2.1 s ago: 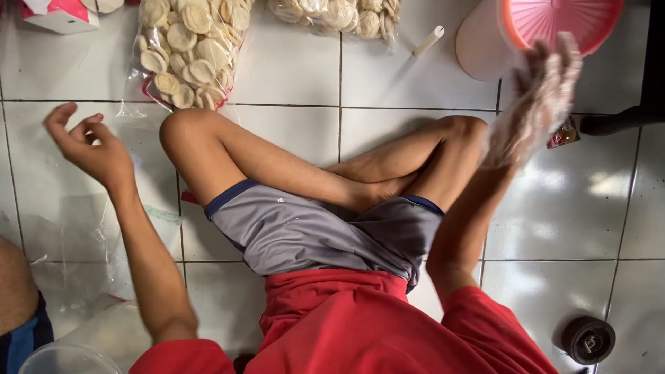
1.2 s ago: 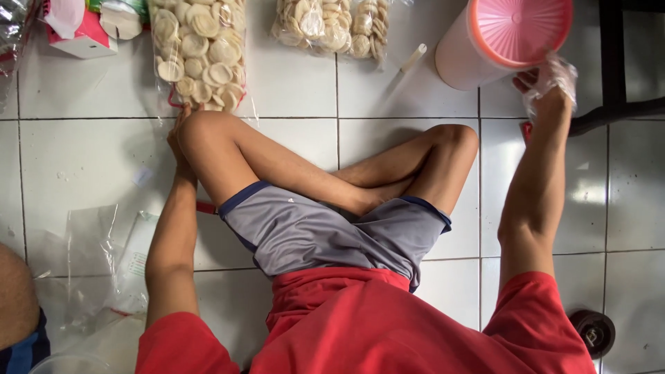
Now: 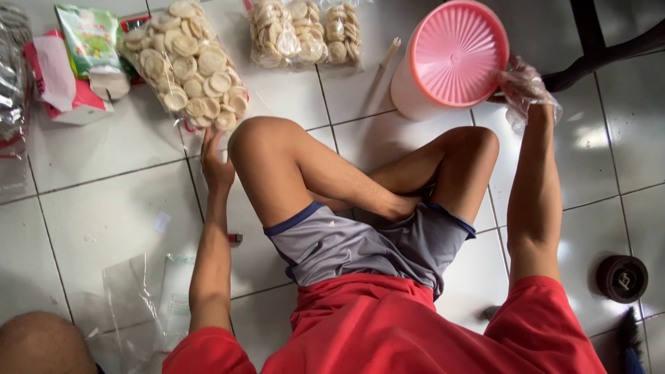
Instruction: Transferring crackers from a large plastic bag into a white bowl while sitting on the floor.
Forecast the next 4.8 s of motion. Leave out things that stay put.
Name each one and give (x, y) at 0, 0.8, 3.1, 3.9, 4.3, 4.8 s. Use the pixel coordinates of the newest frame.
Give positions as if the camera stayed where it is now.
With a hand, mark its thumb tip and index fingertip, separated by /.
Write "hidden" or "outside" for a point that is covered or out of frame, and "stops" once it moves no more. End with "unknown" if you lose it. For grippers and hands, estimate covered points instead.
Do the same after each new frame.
pink ribbed round lid: (458, 54) (379, 98) (350, 102) (336, 104) (331, 107) (336, 110)
translucent white plastic bowl: (424, 85) (373, 121) (340, 121) stops
left hand: (232, 149)/(223, 130) (184, 157)/(188, 157) (398, 370)/(407, 335) (166, 98)/(181, 88) (179, 93)/(190, 87) (190, 95)/(196, 90)
right hand: (498, 65)/(503, 61) (412, 97)/(411, 69) (387, 93)/(383, 68) (359, 60)/(372, 59) (358, 61)/(371, 68) (367, 68)/(377, 77)

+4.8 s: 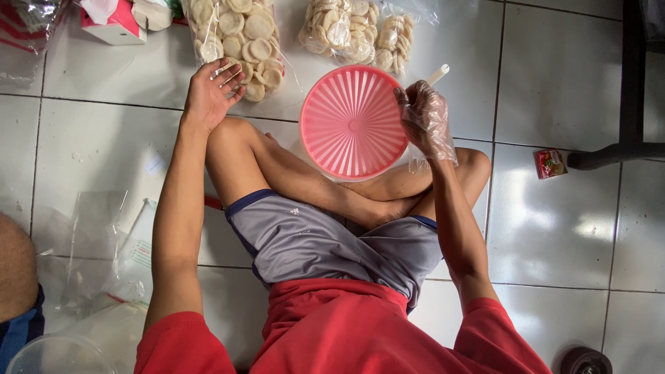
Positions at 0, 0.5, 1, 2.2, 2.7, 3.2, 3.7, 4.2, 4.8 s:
pink ribbed round lid: (354, 124) (407, 87) (589, 160) (552, 227) stops
translucent white plastic bowl: (350, 132) (350, 132) (350, 132) (350, 132) (350, 132) (350, 132) (350, 132) (364, 132) (384, 121)
left hand: (218, 64)/(225, 62) (220, 71)/(226, 69) (233, 67)/(238, 65) (223, 72)/(230, 68) (226, 74)/(232, 70) (236, 73)/(239, 69) (267, 128)/(264, 92) (267, 113)/(260, 113) (287, 108)/(276, 109)
right hand: (396, 92)/(404, 104) (466, 73)/(469, 86) (627, 180)/(633, 181) (531, 220)/(541, 224) (544, 218)/(548, 218) (550, 199)/(550, 198) (409, 151)/(413, 133) (343, 168)/(361, 155) (376, 155)/(383, 140)

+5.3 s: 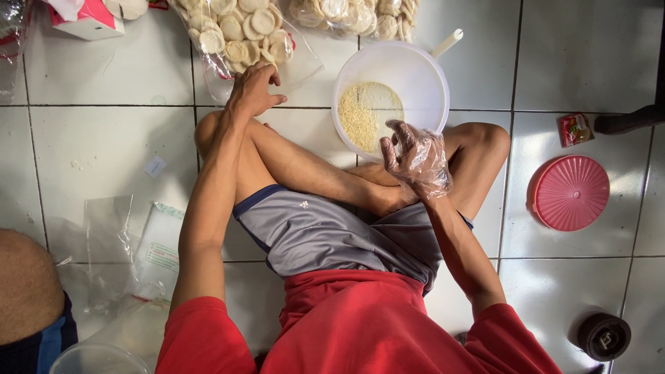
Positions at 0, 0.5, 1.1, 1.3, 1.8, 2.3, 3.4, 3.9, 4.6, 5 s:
large plastic bag of crackers: (237, 23) (235, 21) (237, 20) (236, 19) (237, 19) (230, 19) (228, 1) (233, 4) (227, 1) outside
left hand: (282, 100)/(274, 86) (282, 101)/(275, 86) (279, 93)/(280, 88) (278, 90)/(280, 87) (274, 92)/(273, 92) (273, 84)/(277, 84) (263, 50)/(263, 52) (275, 78)/(259, 58) (257, 64)/(256, 61) (266, 66)/(266, 66)
right hand: (384, 134)/(390, 124) (389, 137)/(391, 125) (390, 136)/(392, 125) (390, 136)/(392, 125) (362, 136)/(359, 129) (280, 84)/(289, 96) (302, 72)/(321, 71) (309, 53)/(300, 52) (290, 97)/(306, 100) (277, 64)/(276, 56)

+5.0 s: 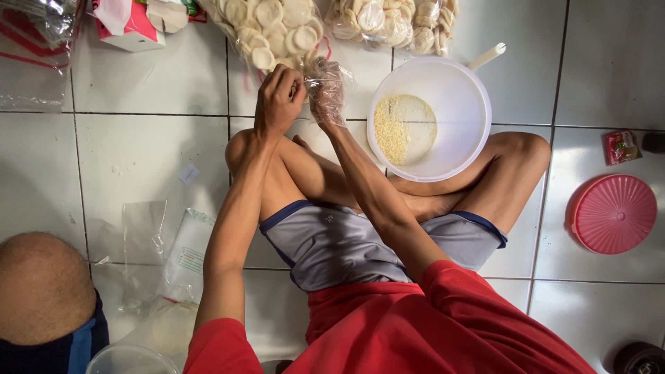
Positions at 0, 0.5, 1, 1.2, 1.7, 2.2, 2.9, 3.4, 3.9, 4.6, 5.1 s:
large plastic bag of crackers: (270, 25) (272, 30) (267, 27) (270, 25) (276, 26) (277, 23) (255, 22) (252, 23) (259, 25) (267, 27) (268, 27)
round pale cracker: hidden (312, 104) (388, 134) (416, 123) (406, 113) stops
round pale cracker: hidden hidden hidden hidden hidden hidden hidden hidden (317, 95) (412, 125) (413, 144)
left hand: (298, 81)/(299, 82) (300, 81)/(298, 81) (305, 79)/(301, 79) (303, 80)/(301, 79) (305, 76)/(298, 81) (303, 72)/(298, 80) (294, 72)/(290, 80) stops
right hand: (307, 78)/(306, 69) (317, 104)/(316, 98) (401, 142)/(406, 125) (438, 129)/(454, 115) (389, 162)/(384, 149) (307, 123)/(306, 114) (284, 94)/(292, 82) (291, 92)/(293, 87) (313, 107)/(309, 89) (455, 145)/(472, 125) (364, 176)/(358, 162)

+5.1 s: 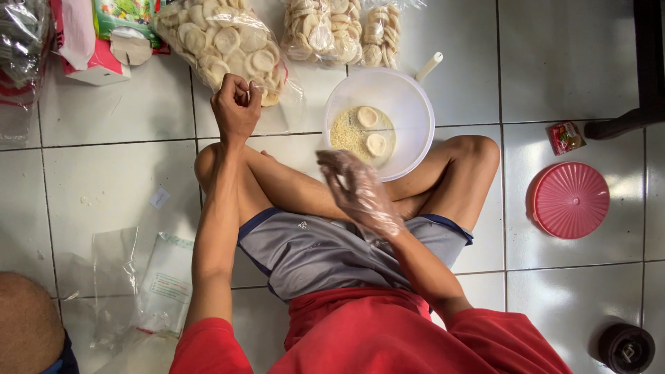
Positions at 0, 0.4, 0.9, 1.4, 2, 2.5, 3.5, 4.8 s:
large plastic bag of crackers: (222, 45) (216, 48) (203, 47) (205, 50) (216, 49) (223, 48) (208, 46) (217, 46)
right hand: (320, 168)/(313, 156) (273, 132)/(269, 121) (248, 102)/(248, 98) (248, 102)/(251, 103) (311, 139)/(307, 119) (419, 119)/(421, 102) (250, 102)/(251, 93) (346, 156)/(348, 132)

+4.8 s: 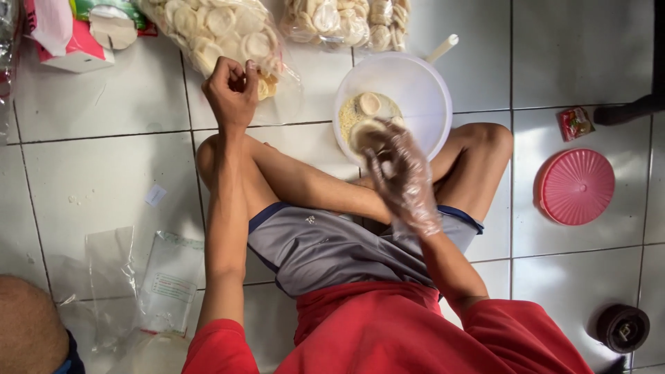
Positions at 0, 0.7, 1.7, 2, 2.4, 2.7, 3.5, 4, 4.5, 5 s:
round pale cracker: (367, 135) (387, 114) (387, 114) (387, 114) (387, 114) (387, 114) (387, 114) (387, 114) (387, 114) hidden
round pale cracker: hidden hidden hidden hidden (272, 100) (272, 100) (272, 100) (273, 98) (274, 96) (405, 104)
right hand: (363, 152)/(366, 127) (413, 162)/(405, 144) (251, 91)/(254, 76) (253, 83)/(253, 92) (271, 119)/(270, 107) (362, 127)/(364, 103) (293, 145)/(283, 129) (256, 92)/(258, 88) (273, 103)/(274, 99) (390, 115)/(387, 100)

